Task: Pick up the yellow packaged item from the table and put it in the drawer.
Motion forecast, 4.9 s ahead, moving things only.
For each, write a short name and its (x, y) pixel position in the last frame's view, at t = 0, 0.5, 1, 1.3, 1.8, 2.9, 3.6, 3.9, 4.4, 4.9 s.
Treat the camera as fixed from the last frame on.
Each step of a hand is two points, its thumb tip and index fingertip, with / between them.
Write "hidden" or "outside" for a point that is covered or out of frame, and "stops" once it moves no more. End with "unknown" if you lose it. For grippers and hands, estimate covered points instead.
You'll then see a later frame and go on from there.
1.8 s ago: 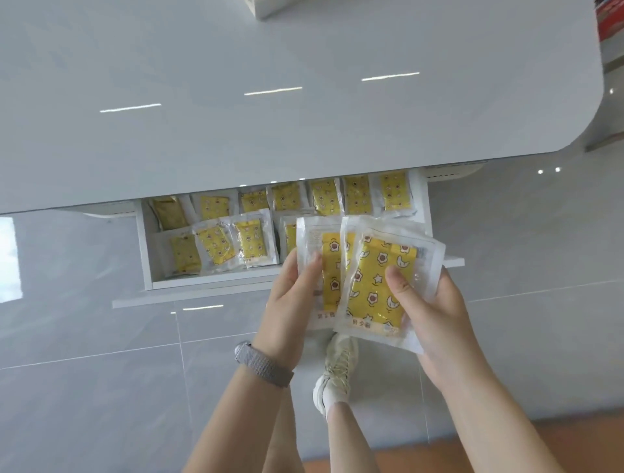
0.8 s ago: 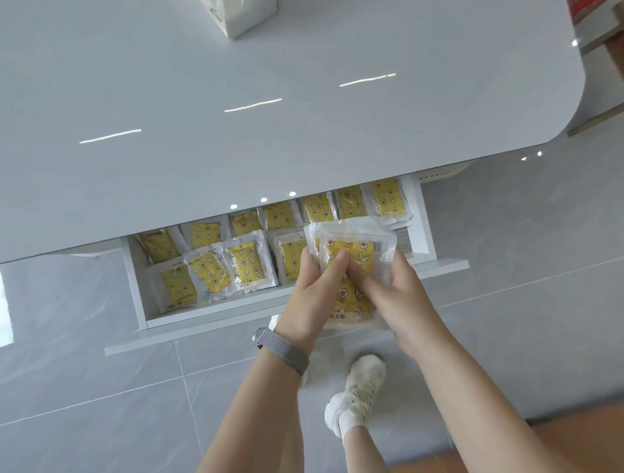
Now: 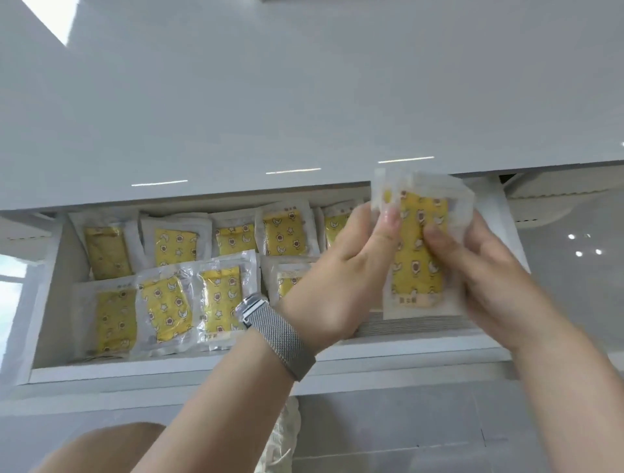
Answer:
stack of yellow packets: (420, 246) (425, 255) (405, 268) (395, 273) (364, 302) (347, 297) (348, 291) stops
left hand: (397, 200)/(408, 222) (376, 264)/(369, 259) (385, 344)/(362, 319) (360, 329)/(343, 313) (323, 314)/(314, 299) (301, 308)/(299, 300) (294, 298)/(289, 285) (287, 255)/(288, 238) outside/(6, 43) unknown
right hand: (431, 232)/(415, 195) (428, 230)/(451, 203) (394, 248)/(415, 229) (383, 253)/(397, 223) (340, 306)/(360, 280) (375, 285)/(363, 254) (384, 268)/(407, 283) (352, 255)/(371, 260) (311, 23)/(312, 29) unknown

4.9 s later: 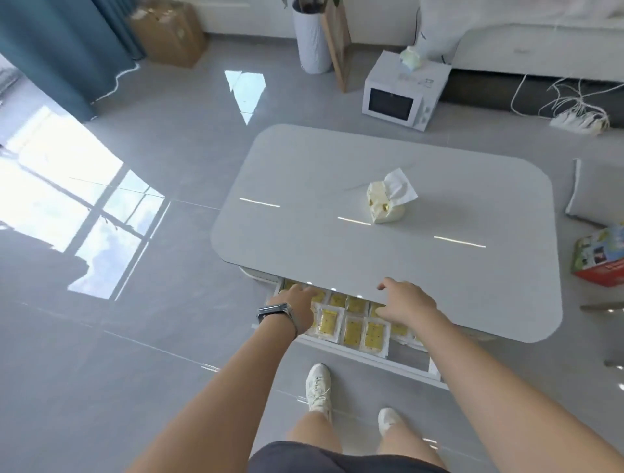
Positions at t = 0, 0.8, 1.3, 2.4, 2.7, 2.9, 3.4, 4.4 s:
left hand: (302, 308)/(317, 291) (211, 406)/(212, 363) outside outside outside outside outside outside
right hand: (384, 307)/(379, 285) (362, 322)/(340, 284) (53, 448)/(35, 408) outside outside outside outside outside

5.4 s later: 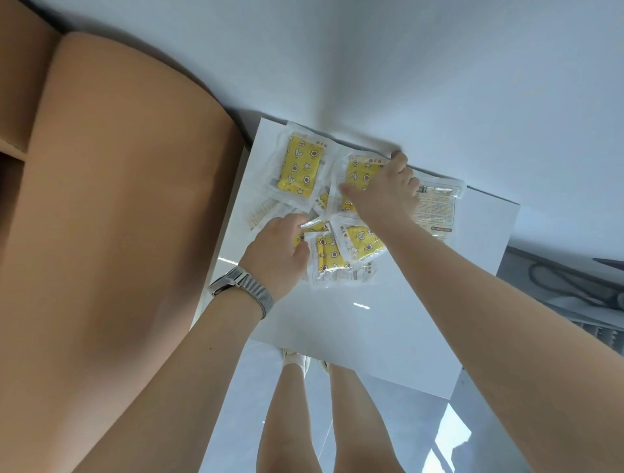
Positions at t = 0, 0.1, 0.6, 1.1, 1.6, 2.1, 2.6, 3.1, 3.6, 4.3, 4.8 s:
yellow patterned packet: (360, 181) (359, 179) (352, 202) (343, 209) (355, 195) (353, 207) (318, 205) (335, 217) hidden hidden hidden
yellow patterned packet: (366, 241) (366, 241) (366, 241) (366, 241) (374, 245) (383, 249) (394, 245) (382, 225) (332, 227) (314, 216) (286, 222)
left hand: (305, 239)/(308, 213) (309, 239)/(312, 213) (341, 194)/(339, 195) (338, 198)/(337, 188) (354, 184)/(349, 169) (350, 200)/(347, 184) (314, 201)/(319, 189) (335, 204)/(347, 191) (343, 225)/(334, 203) (324, 215)/(317, 196) (297, 220)/(290, 199)
right hand: (342, 182)/(397, 158) (341, 185)/(395, 160) (347, 190)/(342, 182) (373, 221)/(370, 201) (384, 238)/(373, 206) (391, 250)/(387, 246) (416, 219)/(412, 232) (409, 218)/(404, 215) (427, 212)/(442, 205) (450, 233)/(451, 195) (438, 215)/(443, 219)

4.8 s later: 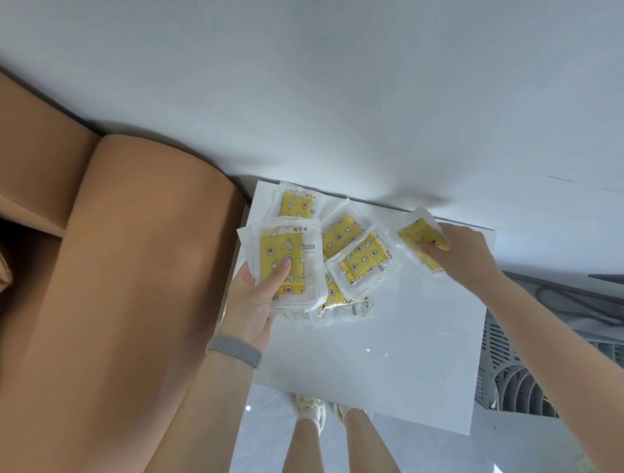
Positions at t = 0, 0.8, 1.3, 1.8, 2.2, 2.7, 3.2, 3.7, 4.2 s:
yellow patterned packet: (283, 263) (296, 273) (295, 276) (320, 286) hidden hidden hidden hidden hidden
yellow packet with printed white back: (423, 241) (364, 283) (385, 288) (518, 344) hidden hidden hidden hidden hidden
yellow patterned packet: (363, 260) (359, 262) (396, 287) outside hidden hidden hidden hidden hidden
left hand: (291, 261)/(286, 244) (305, 273)/(295, 255) (304, 276)/(294, 256) (324, 294)/(322, 249) unknown
right hand: (420, 246)/(425, 249) (382, 296)/(378, 283) (386, 287)/(381, 259) (522, 332)/(537, 312) unknown

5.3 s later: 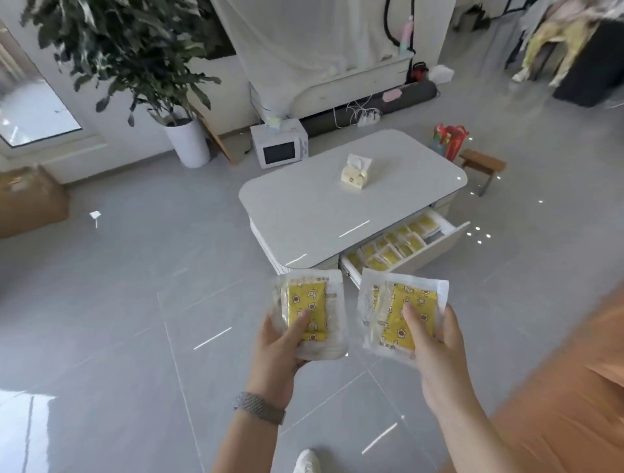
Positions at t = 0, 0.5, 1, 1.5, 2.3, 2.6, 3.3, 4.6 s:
yellow patterned packet: (308, 311) (407, 244) (477, 193) (458, 160) (453, 190) (446, 208) hidden hidden
yellow packet with printed white back: (411, 316) (506, 254) (583, 192) (547, 150) (480, 175) (467, 193) (432, 220) (428, 228)
yellow patterned packet: (374, 303) (471, 247) (547, 193) (522, 155) (466, 183) hidden hidden hidden
left hand: (309, 310)/(304, 297) (408, 242)/(406, 236) (480, 189)/(471, 189) (460, 157)/(452, 159) (455, 187)/(451, 191) (447, 208)/(446, 207) (426, 221)/(425, 224) (427, 229)/(419, 232)
right hand: (405, 303)/(410, 297) (503, 250)/(508, 248) (576, 191)/(579, 191) (542, 151)/(544, 151) (479, 180)/(475, 180) (467, 197)/(462, 198) (429, 220)/(426, 218) (427, 226)/(422, 223)

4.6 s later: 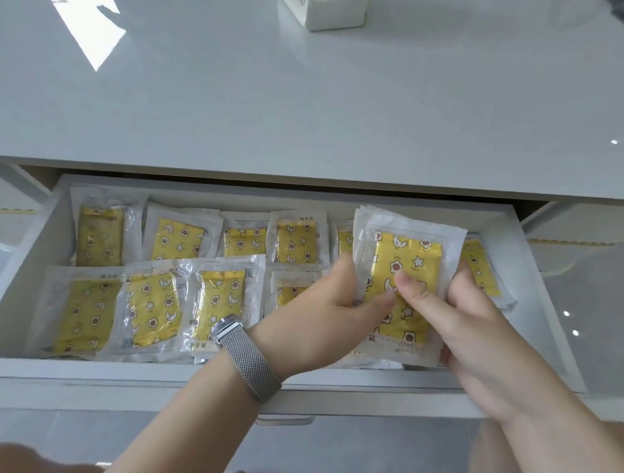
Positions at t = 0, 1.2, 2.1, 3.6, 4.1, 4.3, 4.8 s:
yellow packet with printed white back: (403, 288) (446, 317) (411, 326) (407, 315) stops
left hand: (399, 289)/(373, 278) (329, 275)/(342, 278) (327, 269)/(335, 270) (318, 271)/(324, 269) (328, 269)/(329, 250) (291, 250)/(297, 218) unknown
right hand: (399, 276)/(401, 247) (418, 299)/(453, 303) (395, 318)/(439, 335) (393, 286)/(380, 252) (419, 256)/(434, 259) (417, 282)/(433, 276) unknown

